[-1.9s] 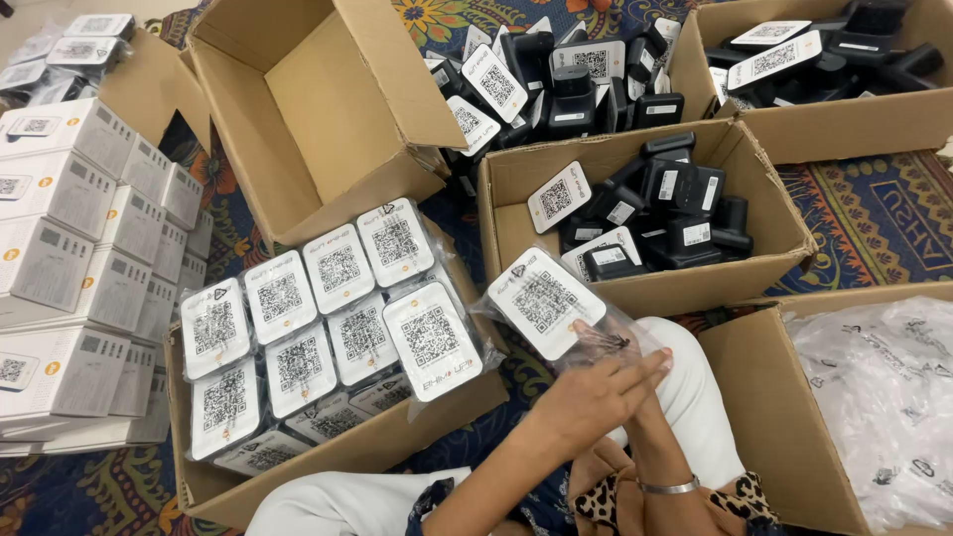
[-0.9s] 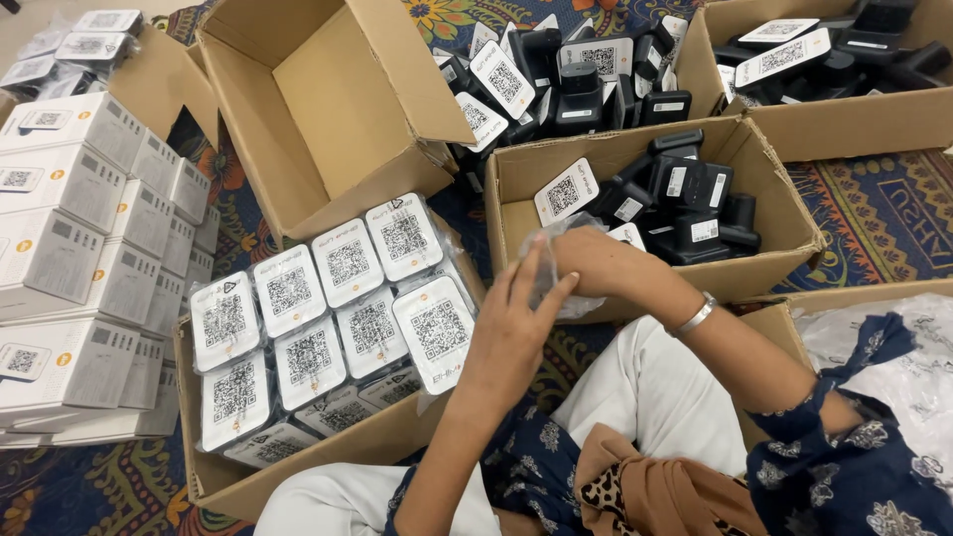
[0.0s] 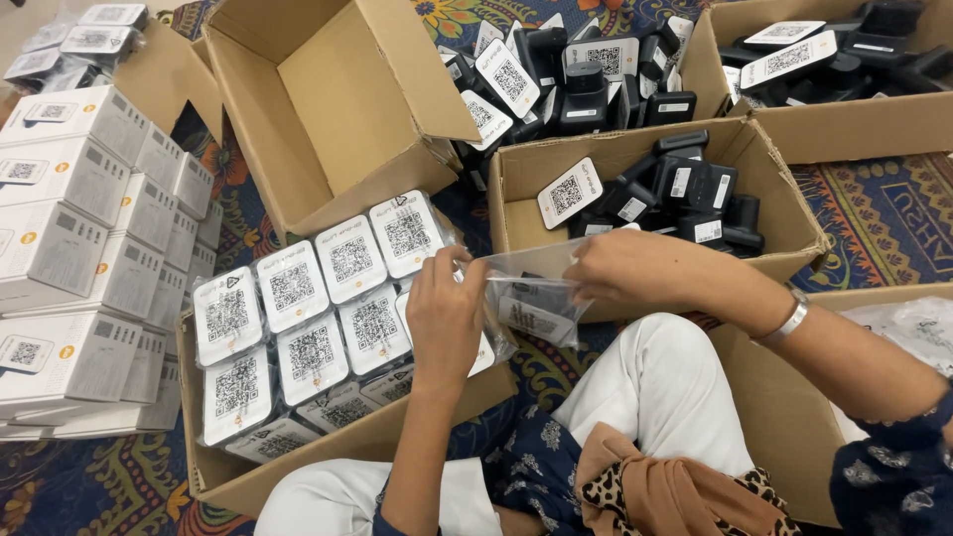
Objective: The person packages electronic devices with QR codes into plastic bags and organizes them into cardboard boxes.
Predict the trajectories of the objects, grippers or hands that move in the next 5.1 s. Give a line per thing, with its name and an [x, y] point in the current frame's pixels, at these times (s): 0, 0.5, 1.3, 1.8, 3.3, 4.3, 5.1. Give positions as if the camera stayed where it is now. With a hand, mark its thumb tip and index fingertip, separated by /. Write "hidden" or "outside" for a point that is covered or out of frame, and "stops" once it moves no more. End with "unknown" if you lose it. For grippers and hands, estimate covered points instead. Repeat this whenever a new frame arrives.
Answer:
QR code device in a clear plastic bag: [538, 311] [543, 306] [570, 285] [565, 301] [541, 291] [360, 357] [382, 353]
left hand: [486, 275]/[479, 268] [486, 282]/[484, 272] [447, 254]/[435, 251] [529, 284]/[529, 273] [505, 273]/[502, 268] [333, 329]/[319, 338] [355, 338]/[320, 322]
right hand: [580, 306]/[590, 293] [590, 283]/[578, 271] [610, 197]/[600, 195] [580, 219]/[571, 223] [539, 264]/[535, 237] [372, 409]/[351, 365] [405, 397]/[364, 345]

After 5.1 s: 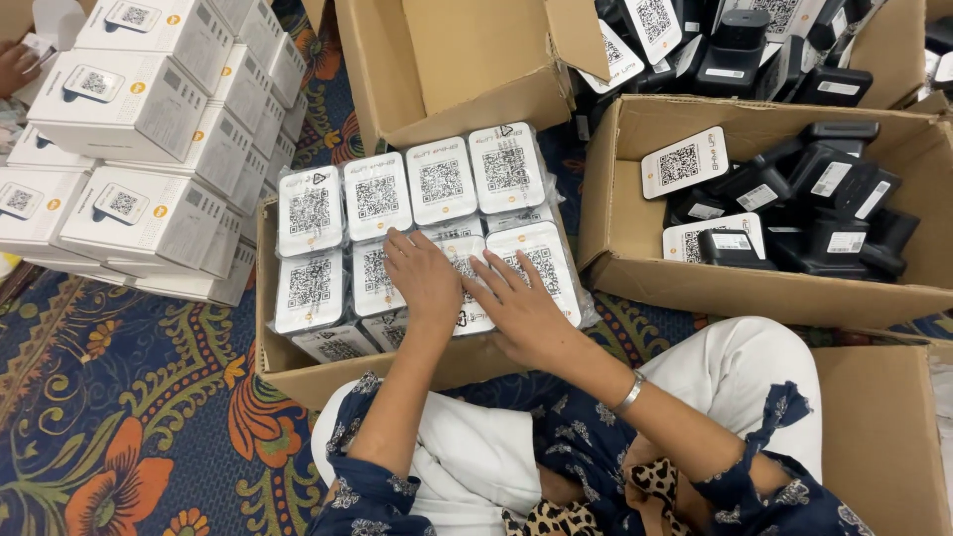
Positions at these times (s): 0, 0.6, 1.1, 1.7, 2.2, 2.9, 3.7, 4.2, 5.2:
QR code device in a clear plastic bag: [465, 286] [489, 291] [512, 302] stops
clear plastic bag: hidden hidden hidden hidden outside [668, 246] [674, 306] [723, 354] [710, 370]
left hand: [444, 264]/[414, 239] [472, 263]/[462, 230] [514, 259]/[519, 218] outside [944, 343]/outside [587, 210]/[593, 182] [618, 240]/[617, 232] [638, 245]/[601, 288] [690, 302]/[661, 309]
right hand: [492, 337]/[464, 274] [504, 293]/[501, 261] [544, 269]/[542, 249] outside outside [805, 285]/[819, 273] [676, 387]/[660, 328] [797, 357]/[726, 271] [768, 342]/[677, 286]

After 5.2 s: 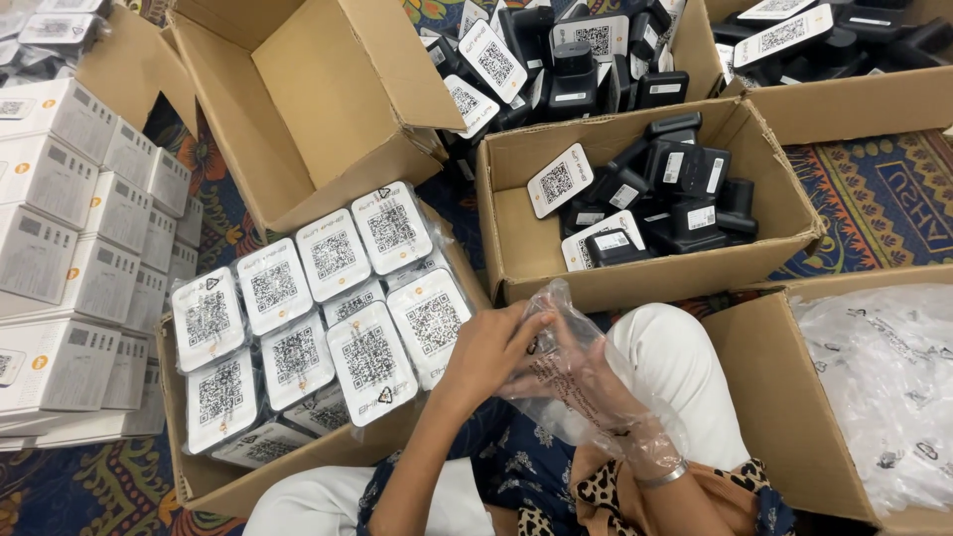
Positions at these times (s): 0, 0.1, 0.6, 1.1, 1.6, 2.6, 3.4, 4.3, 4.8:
black device with white QR code face: [612, 247] [612, 247] [612, 247] [612, 247] [606, 243] [567, 213] [486, 264] [608, 283] [569, 301]
clear plastic bag: [584, 369] [580, 366] [486, 315] [460, 250] [458, 250] [443, 239] [464, 240] [479, 274] [461, 273]
left hand: [545, 317]/[532, 327] [529, 307]/[528, 311] [372, 260]/[374, 276] [516, 326]/[519, 279] [496, 322]/[509, 293] [526, 300]/[491, 256] [470, 282]/[486, 277] [484, 296]/[509, 257] [474, 289]/[495, 243]
right hand: [608, 334]/[547, 301] [604, 333]/[549, 298] [633, 329]/[573, 282] [586, 293]/[542, 259] [575, 260]/[604, 217] [565, 235]/[551, 174] [518, 323]/[517, 292] [665, 299]/[635, 284] [629, 301]/[602, 296]

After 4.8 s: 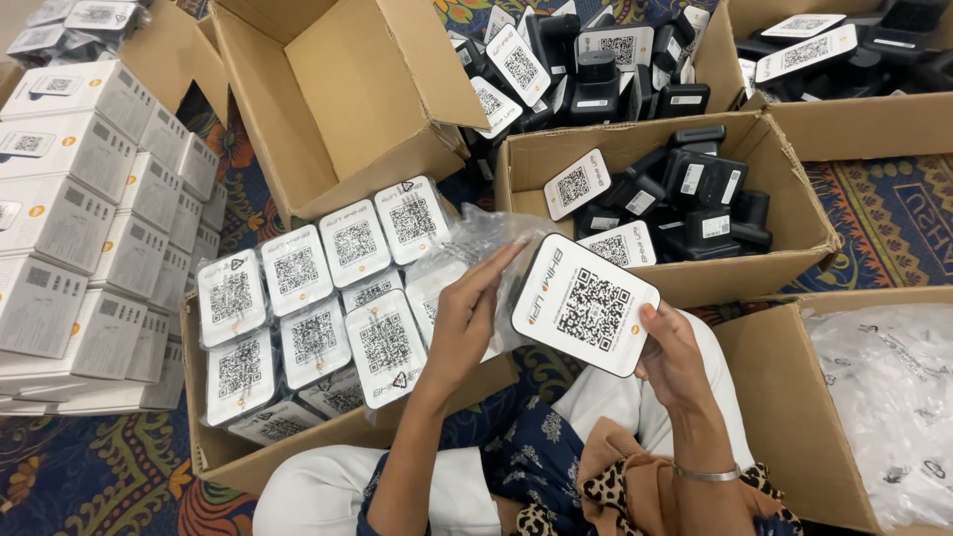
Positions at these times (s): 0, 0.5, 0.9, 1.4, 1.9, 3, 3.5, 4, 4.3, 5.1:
black device with white QR code face: [587, 304] [563, 295] [556, 285] [571, 307] [568, 253] [545, 233] [546, 235] [544, 245] [573, 242] [522, 239]
clear plastic bag: [484, 268] [495, 246] [538, 271] [602, 320] [567, 235] [539, 192] [537, 205] [541, 226] [573, 235] [525, 235]
left hand: [496, 285]/[519, 240] [546, 301]/[578, 249] [606, 349]/[634, 316] [626, 432]/[686, 357] [506, 278]/[545, 205] [468, 172]/[459, 173] [477, 165]/[483, 160] [530, 195]/[525, 191] [578, 245]/[562, 215] [499, 201]/[495, 195]
right hand: [648, 306]/[621, 300] [617, 310]/[597, 309] [610, 322]/[598, 312] [596, 303]/[603, 313] [536, 230]/[540, 225] [600, 158]/[610, 146] [575, 156]/[576, 160] [546, 193]/[543, 185] [563, 209]/[560, 201] [544, 175]/[534, 154]

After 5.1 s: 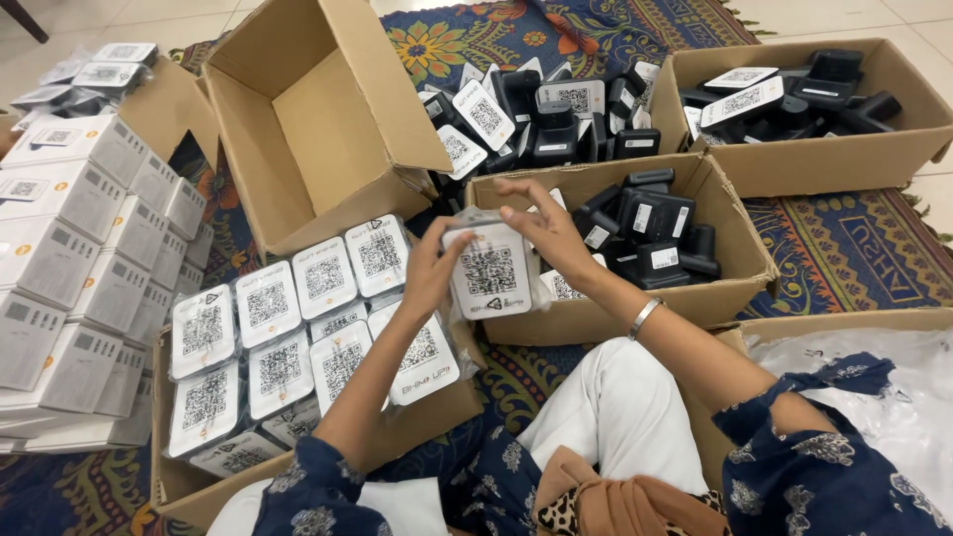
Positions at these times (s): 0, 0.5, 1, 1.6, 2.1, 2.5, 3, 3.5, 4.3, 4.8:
black device with white QR code face: [488, 270] [295, 333] [294, 404] [305, 414] [284, 412] stops
clear plastic bag: [491, 266] [298, 332] [294, 404] [305, 414] [284, 412] stops
clear plastic bag: hidden hidden hidden hidden hidden hidden hidden [714, 291] [476, 278] [481, 260]
left hand: [469, 236]/[467, 231] [274, 282]/[291, 286] [282, 371]/[259, 387] [289, 375]/[264, 388] [311, 317]/[292, 303] [542, 287]/[540, 284] [730, 327]/[749, 316] [666, 297]/[655, 269] [428, 274]/[444, 279] [447, 286]/[451, 290]
right hand: [506, 212]/[498, 194] [337, 405]/[316, 257] [315, 453]/[288, 370] [326, 466]/[295, 375] [341, 429]/[328, 360] [602, 285]/[601, 283] [801, 370]/[825, 352] [733, 266]/[734, 254] [609, 250]/[596, 254] [540, 296]/[530, 296]

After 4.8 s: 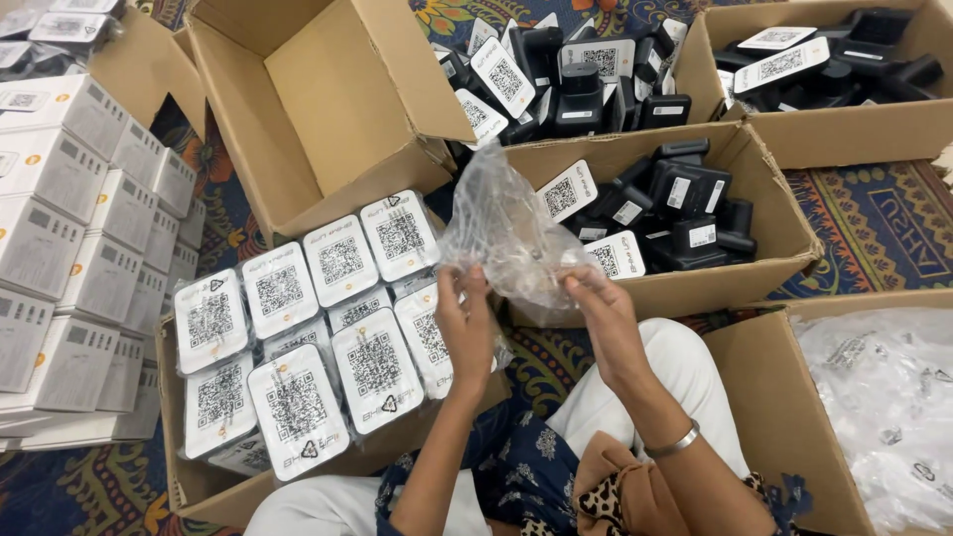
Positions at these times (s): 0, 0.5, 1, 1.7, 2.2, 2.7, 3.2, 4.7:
clear plastic bag: [509, 243] [530, 298] [533, 286] [534, 283] [526, 286] [504, 273] [466, 285] [452, 280]
black device with white QR code face: [610, 258] [610, 258] [610, 258] [610, 258] [610, 258] [610, 258] [610, 258] [529, 252]
left hand: [474, 271]/[474, 274] [471, 266]/[472, 264] [423, 265]/[436, 271] [431, 254]/[439, 256] [412, 260]/[417, 252] [370, 255]/[357, 252] [514, 301]/[520, 275] [482, 291]/[485, 266]
right hand: [573, 283]/[561, 282] [618, 286]/[598, 276] [599, 322]/[583, 251] [627, 274]/[585, 268] [628, 275]/[623, 227] [608, 276]/[581, 224] [590, 239]/[550, 270] [541, 239]/[549, 232]

